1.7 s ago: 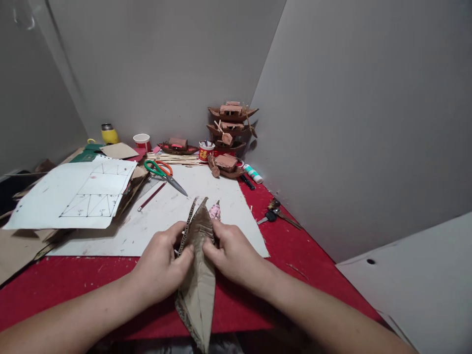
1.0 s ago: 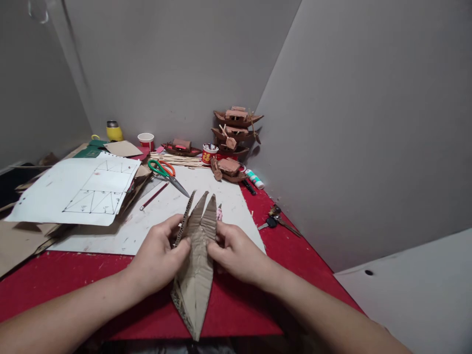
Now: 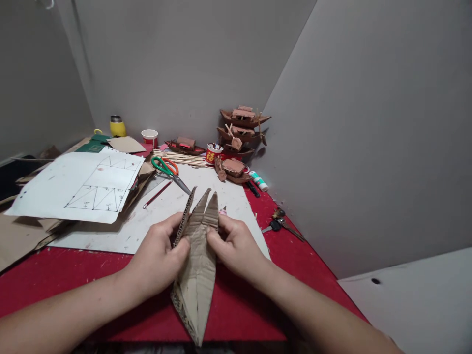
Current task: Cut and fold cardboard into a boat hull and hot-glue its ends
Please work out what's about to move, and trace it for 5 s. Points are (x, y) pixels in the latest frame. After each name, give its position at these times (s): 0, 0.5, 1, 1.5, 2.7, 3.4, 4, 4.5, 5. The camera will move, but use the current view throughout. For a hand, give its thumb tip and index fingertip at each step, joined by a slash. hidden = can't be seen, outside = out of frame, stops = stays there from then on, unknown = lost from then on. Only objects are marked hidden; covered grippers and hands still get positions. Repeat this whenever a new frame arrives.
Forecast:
brown cardboard boat hull: (197, 264) (196, 267) (197, 268) (199, 252) (197, 248) (200, 253) (201, 251) (240, 228) (281, 204)
left hand: (193, 237)/(207, 221) (197, 240)/(208, 235) (193, 237)/(205, 232) (194, 236)/(200, 238) (191, 234)/(195, 235) (192, 240)/(198, 240) (199, 232)/(209, 222) (186, 213)/(187, 208) (185, 213)/(188, 214)
right hand: (207, 231)/(205, 237) (202, 244)/(191, 239) (203, 241)/(198, 246) (202, 242)/(191, 233) (204, 240)/(203, 243) (203, 238)/(201, 244) (206, 227)/(199, 230) unknown

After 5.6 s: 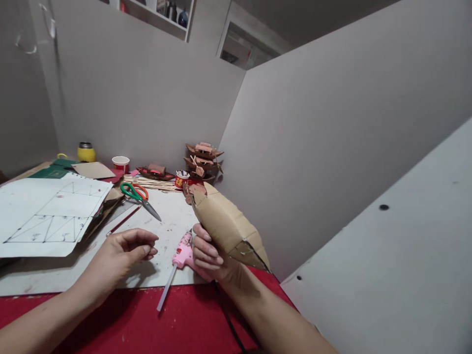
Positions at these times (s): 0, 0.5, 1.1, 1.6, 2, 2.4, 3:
brown cardboard boat hull: (226, 223) (207, 237) (167, 274) (165, 303) (166, 304) (168, 300) (154, 289)
left hand: (159, 246)/(156, 241) (153, 236)/(154, 244) (157, 239)/(165, 228) (161, 255)/(172, 243) (163, 253)/(165, 262) (168, 251)/(171, 253) (166, 242)/(163, 234)
right hand: (199, 228)/(208, 241) (191, 231)/(189, 237) (173, 252)/(168, 250) (172, 253)/(164, 250) (172, 256)/(168, 260) (174, 255)/(171, 260) (205, 238)/(203, 240)

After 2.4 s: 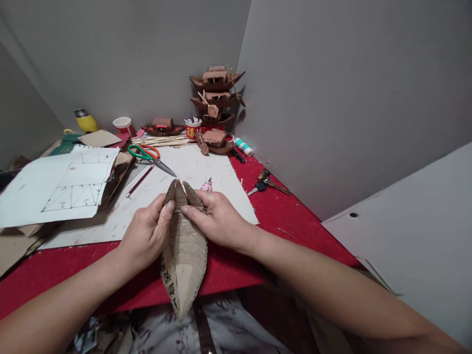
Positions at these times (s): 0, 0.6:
brown cardboard boat hull: (184, 248) (168, 240)
left hand: (176, 205)/(182, 207) (171, 196)/(170, 189)
right hand: (184, 208)/(182, 213) (217, 186)/(217, 189)

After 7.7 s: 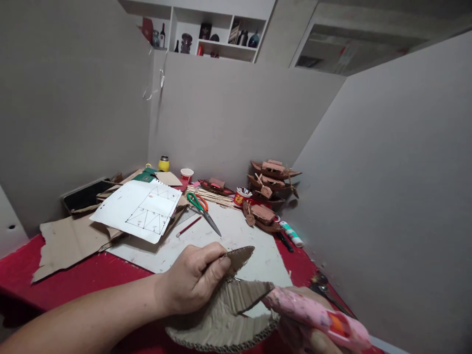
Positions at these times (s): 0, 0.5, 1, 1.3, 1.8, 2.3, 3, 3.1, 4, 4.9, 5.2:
brown cardboard boat hull: (218, 313) (220, 309) (209, 288) (214, 302) (228, 314) (233, 317) (241, 322) (240, 320) (245, 325) (245, 327) (245, 330)
pink hot glue gun: hidden (316, 298) (289, 271) (259, 269) hidden hidden (265, 259) stops
left hand: (227, 264)/(224, 279) (225, 259)/(225, 273) (212, 232)/(207, 250) (215, 240)/(214, 250) (225, 251)/(223, 255) (230, 259)/(228, 260) (234, 263)/(231, 266) (235, 263)/(231, 266) (236, 259)/(235, 260) (237, 261)/(234, 266) (237, 262)/(233, 267)

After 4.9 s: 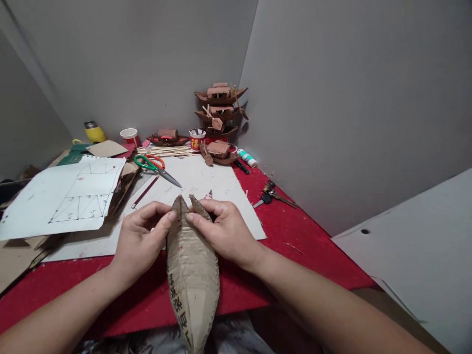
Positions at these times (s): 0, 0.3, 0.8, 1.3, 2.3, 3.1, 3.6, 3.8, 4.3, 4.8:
brown cardboard boat hull: (192, 272) (194, 273) (193, 279) (192, 280) (193, 278) (175, 255) (153, 254) (150, 262) (144, 280) (153, 273)
pink hot glue gun: (209, 198) (209, 198) (209, 198) (209, 198) (209, 198) (209, 198) (210, 216) (235, 198) (271, 212) (264, 243)
left hand: (177, 215)/(176, 221) (179, 216)/(178, 222) (177, 215)/(175, 204) (174, 211)/(179, 207) (163, 199)/(167, 198) (174, 215)/(174, 195) (161, 213)/(165, 195) (160, 218)/(166, 197) (164, 237)/(176, 206) (169, 227)/(171, 214)
right hand: (190, 215)/(193, 228) (188, 218)/(190, 230) (186, 221)/(189, 233) (185, 223)/(190, 237) (188, 219)/(189, 229) (204, 196)/(201, 192) (214, 222)/(217, 223) (234, 202)/(233, 202) (256, 218)/(242, 223) (230, 257)/(219, 238)

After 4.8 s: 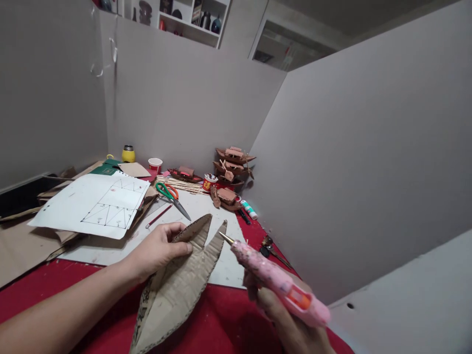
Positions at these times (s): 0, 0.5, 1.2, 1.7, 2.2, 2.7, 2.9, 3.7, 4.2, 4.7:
brown cardboard boat hull: (178, 286) (179, 283) (179, 284) (178, 283) (178, 281) (180, 281) (180, 280) (179, 277) (183, 278) (193, 289)
pink hot glue gun: (277, 279) (251, 263) (251, 262) (248, 269) (243, 272) (241, 272) (239, 272) (256, 264) (234, 262) hidden
left hand: (200, 249)/(198, 239) (200, 246)/(195, 234) (198, 247)/(195, 231) (198, 245)/(194, 229) (196, 244)/(192, 227) (195, 244)/(192, 227) (193, 243)/(192, 225) (192, 239)/(189, 223) (194, 240)/(191, 227) (199, 253)/(200, 238)
right hand: (250, 285)/(239, 269) (231, 264)/(222, 250) (230, 264)/(221, 236) (229, 269)/(224, 271) (226, 274)/(215, 260) (224, 275)/(215, 262) (223, 277)/(214, 271) (242, 268)/(233, 244) (240, 268)/(241, 257) (216, 250)/(217, 263)

